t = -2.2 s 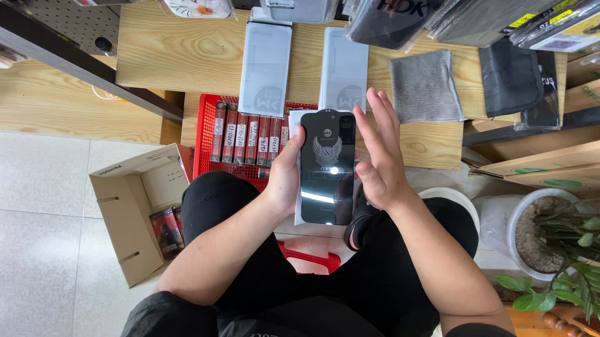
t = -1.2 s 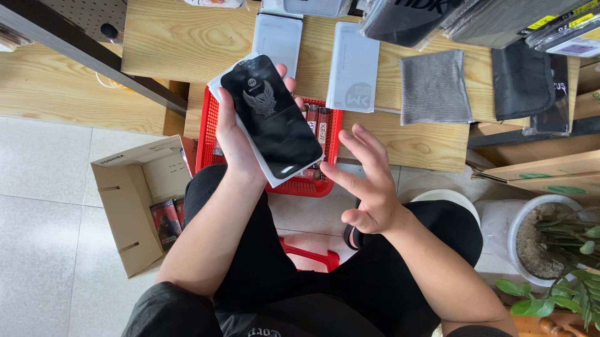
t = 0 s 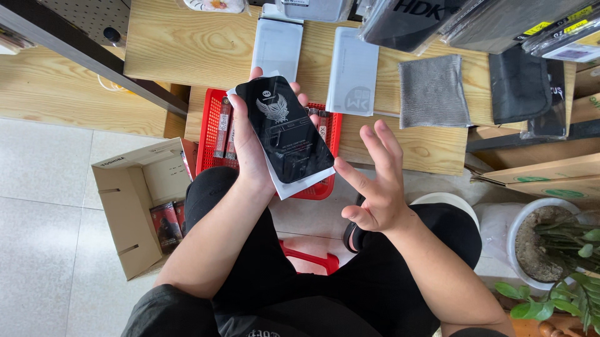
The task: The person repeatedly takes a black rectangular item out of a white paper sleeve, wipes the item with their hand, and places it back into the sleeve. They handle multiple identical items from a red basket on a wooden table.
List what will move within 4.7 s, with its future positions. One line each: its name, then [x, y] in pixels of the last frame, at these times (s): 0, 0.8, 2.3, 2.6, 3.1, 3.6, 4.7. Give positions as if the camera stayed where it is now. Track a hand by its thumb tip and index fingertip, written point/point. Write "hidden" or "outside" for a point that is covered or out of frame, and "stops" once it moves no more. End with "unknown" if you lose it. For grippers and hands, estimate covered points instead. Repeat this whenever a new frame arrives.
black glass screen protector: [284, 130] [317, 151] [380, 165] [402, 168] [408, 164] stops
white paper sleeve: [286, 187] [298, 153] [323, 150] [312, 154] [313, 154] [320, 151] [345, 151]
left hand: [232, 97]/[258, 71] [311, 115]/[310, 88] [341, 148]/[335, 97] [314, 127]/[317, 91] [314, 125]/[316, 97] [313, 123]/[322, 115] [341, 153]/[343, 151]
right hand: [351, 217]/[335, 163] [334, 249]/[306, 200] [429, 136]/[364, 120] [464, 148]/[379, 120] [474, 146]/[374, 141] [465, 128]/[379, 131] [464, 156]/[421, 99]

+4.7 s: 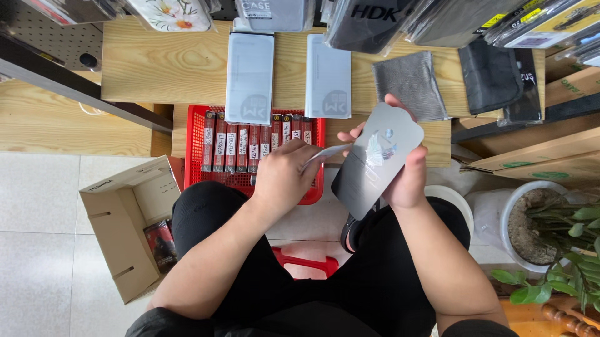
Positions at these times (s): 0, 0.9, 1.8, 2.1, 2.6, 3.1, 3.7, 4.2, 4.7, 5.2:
black glass screen protector: [377, 160] [411, 132] [389, 131] [376, 136] [336, 133] hidden hidden hidden hidden hidden
white paper sleeve: [322, 155] [315, 178] [319, 159] [324, 162] [315, 184] [311, 188] [319, 184] [283, 159] [289, 151] [329, 172]
left hand: [317, 158]/[320, 155] [319, 152]/[324, 145] [323, 154]/[330, 150] [325, 161]/[331, 155] [322, 151]/[324, 157] [323, 148]/[326, 154] [338, 165]/[334, 162] [271, 119]/[277, 135] [288, 136]/[290, 149] [338, 153]/[322, 159]
right hand: [430, 150]/[387, 99] [481, 119]/[448, 83] [443, 112]/[421, 100] [420, 119]/[425, 101] [343, 149]/[351, 111] [325, 163]/[328, 141] [336, 152]/[338, 142] [285, 204]/[288, 218] [288, 178]/[288, 192] [347, 115]/[345, 134]

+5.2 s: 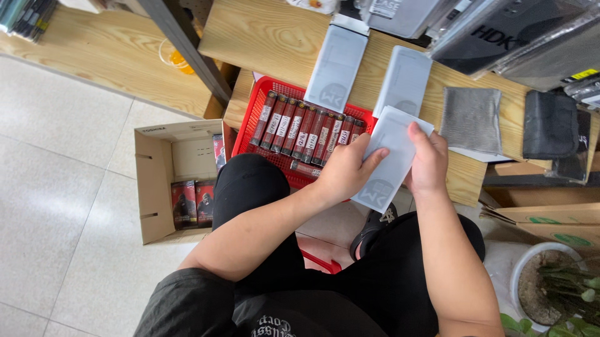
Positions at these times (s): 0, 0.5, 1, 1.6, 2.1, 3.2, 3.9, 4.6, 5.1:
white paper sleeve: [392, 159] [429, 153] [401, 117] [353, 73] [334, 67] [328, 65] stops
white paper sleeve: [404, 82] [404, 82] [404, 82] [404, 82] [404, 82] [409, 85] [415, 122] [408, 116] [414, 121]
left hand: [384, 151]/[366, 156] [430, 148]/[411, 150] [394, 70]/[387, 93] [333, 82]/[346, 66] [325, 85]/[320, 64] [345, 83]/[327, 48] [385, 102]/[414, 103] [374, 104]/[404, 103] [390, 104]/[407, 110]
right hand: [406, 116]/[400, 133] [464, 113]/[452, 130] [390, 147]/[383, 163] [358, 140]/[352, 148] [412, 104]/[416, 102] [394, 110]/[393, 110] [358, 170]/[359, 177] [359, 160]/[355, 168] [362, 165]/[357, 167]

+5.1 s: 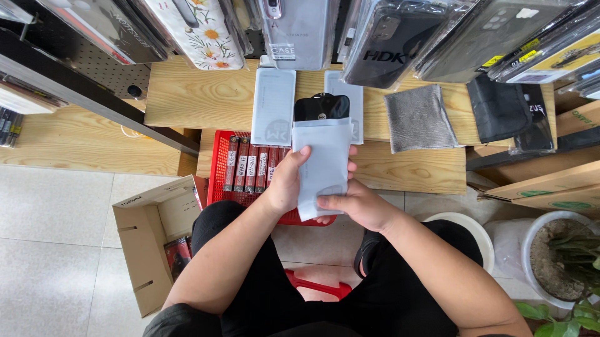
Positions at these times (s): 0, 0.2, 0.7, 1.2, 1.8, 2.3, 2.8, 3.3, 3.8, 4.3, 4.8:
white paper sleeve: [322, 169] [318, 164] [363, 211] [379, 225] [356, 232] [333, 248] [319, 231] [300, 218] [266, 123] [299, 143] [272, 126]
black glass screen protector: [322, 107] [312, 100] [366, 152] [397, 153] [361, 180] [340, 202] [324, 185] [309, 171] [301, 161] [326, 191] [306, 166]
left hand: [318, 145]/[347, 143] [304, 136]/[342, 134] [353, 190]/[372, 181] [361, 218]/[398, 209] [335, 179]/[385, 199] [320, 158]/[368, 177] [302, 146]/[345, 154] [282, 134]/[329, 138] [272, 125]/[323, 130] [315, 156]/[345, 163] [277, 129]/[326, 136]
right hand: [315, 200]/[312, 203] [310, 204]/[306, 211] [395, 159]/[350, 121] [449, 114]/[406, 101] [411, 127]/[372, 121] [382, 141]/[349, 132] [349, 180]/[343, 131] [319, 220]/[297, 176] [307, 251]/[283, 215] [349, 187]/[329, 145] [300, 263]/[276, 224]

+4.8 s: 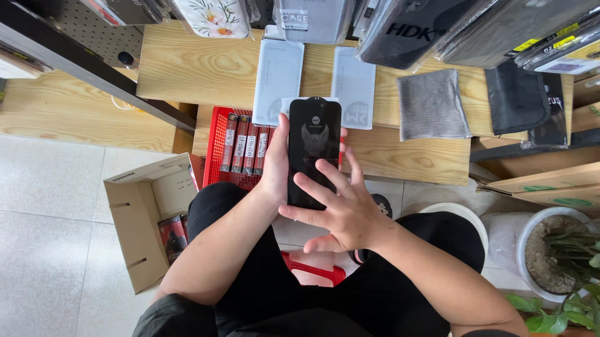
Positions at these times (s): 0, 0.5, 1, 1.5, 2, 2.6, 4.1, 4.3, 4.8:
white paper sleeve: [286, 107] [321, 130] [280, 105] [309, 225] [334, 148] [319, 135] [287, 182] [268, 147] [279, 161]
black glass screen protector: [314, 153] [334, 179] [309, 151] [328, 171] [339, 188] [336, 178] [270, 126] [288, 132] [293, 134]
left hand: [284, 110]/[338, 121] [315, 132]/[356, 140] [276, 109]/[337, 120] [315, 123]/[355, 135] [338, 140]/[365, 149] [320, 148]/[353, 150] [221, 95]/[250, 68] [242, 101]/[261, 74] [244, 102]/[266, 76]
right hand: [304, 256]/[280, 214] [357, 184]/[338, 133] [305, 254]/[279, 213] [325, 211]/[305, 171] [350, 185]/[337, 137] [357, 168]/[359, 111] [332, 223]/[313, 171] [314, 239]/[297, 192] [324, 231]/[308, 188]

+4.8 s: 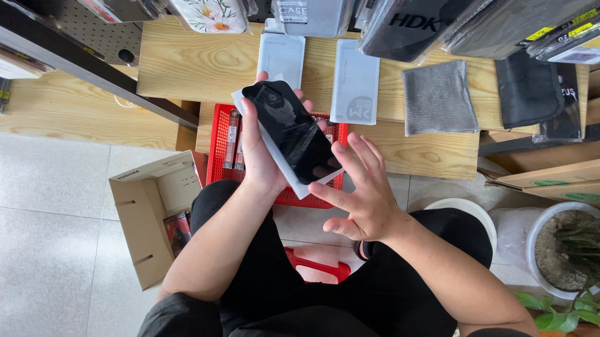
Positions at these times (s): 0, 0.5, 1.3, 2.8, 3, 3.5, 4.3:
white paper sleeve: [279, 159] [293, 188] [292, 168] [338, 156] [321, 153] [334, 156] [337, 160]
black glass screen protector: [292, 132] [276, 132] [306, 143] [362, 166] [396, 153] [407, 159] [400, 158]
left hand: [241, 99]/[265, 72] [224, 97]/[260, 70] [275, 106]/[294, 87] [359, 162]/[344, 101] [309, 126]/[320, 115] [327, 131]/[336, 146] [337, 140]/[325, 157]
right hand: [325, 231]/[308, 187] [340, 216]/[326, 165] [330, 248]/[307, 204] [385, 144]/[368, 108] [444, 121]/[382, 97] [469, 142]/[388, 103] [457, 131]/[390, 97]

